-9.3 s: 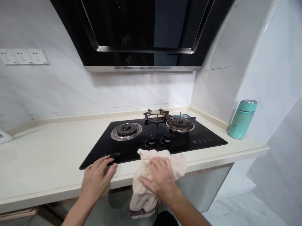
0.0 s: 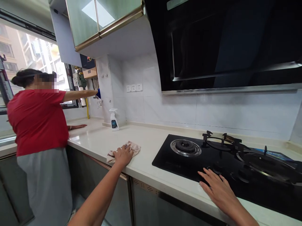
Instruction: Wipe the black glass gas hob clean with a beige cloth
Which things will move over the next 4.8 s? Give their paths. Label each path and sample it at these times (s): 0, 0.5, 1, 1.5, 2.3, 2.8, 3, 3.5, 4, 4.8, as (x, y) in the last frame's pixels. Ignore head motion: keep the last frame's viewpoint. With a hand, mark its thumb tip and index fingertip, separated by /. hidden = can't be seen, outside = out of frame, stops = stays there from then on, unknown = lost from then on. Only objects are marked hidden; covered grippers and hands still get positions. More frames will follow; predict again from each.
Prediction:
beige cloth: (125, 152) (140, 162) (140, 165) (184, 175) (161, 146) (141, 150) (143, 158) (143, 158) (167, 167) (194, 181)
left hand: (131, 150)/(131, 148) (149, 162)/(149, 158) (149, 162)/(149, 158) (196, 182)/(196, 173) (166, 145)/(165, 143) (148, 147)/(146, 146) (151, 155)/(149, 152) (151, 156)/(149, 153) (175, 167)/(174, 162) (166, 164)/(167, 159)
right hand: (201, 183)/(198, 174) (201, 182)/(198, 173) (201, 180)/(198, 171) (206, 174)/(200, 167) (200, 178)/(199, 170) (200, 179)/(199, 170) (201, 179)/(198, 171) (201, 179)/(199, 171) (202, 176)/(199, 168) (188, 164)/(189, 163)

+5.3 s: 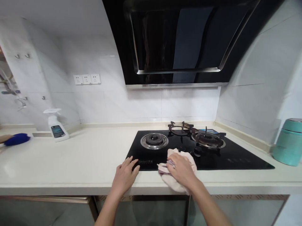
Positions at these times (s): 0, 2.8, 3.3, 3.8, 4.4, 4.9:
beige cloth: (177, 169) (181, 171) (181, 171) (181, 171) (151, 168) (186, 170)

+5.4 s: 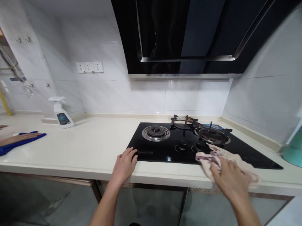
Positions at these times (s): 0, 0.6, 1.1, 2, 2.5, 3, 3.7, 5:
beige cloth: (176, 164) (161, 163) (173, 164) (220, 162) (157, 164) (151, 156) (160, 151) (167, 141)
left hand: (135, 156)/(137, 151) (134, 156)/(136, 151) (134, 156)/(136, 151) (136, 155)/(136, 149) (134, 156)/(136, 150) (133, 155)/(136, 150) (165, 155)/(165, 147) (178, 142)/(177, 137)

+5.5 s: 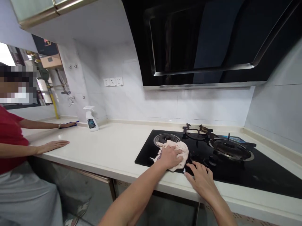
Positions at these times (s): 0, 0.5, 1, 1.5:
beige cloth: (172, 155) (119, 150) (137, 169) (171, 177)
left hand: (182, 157)/(181, 151) (130, 149)/(126, 145) (148, 168)/(147, 164) (182, 185)/(178, 176)

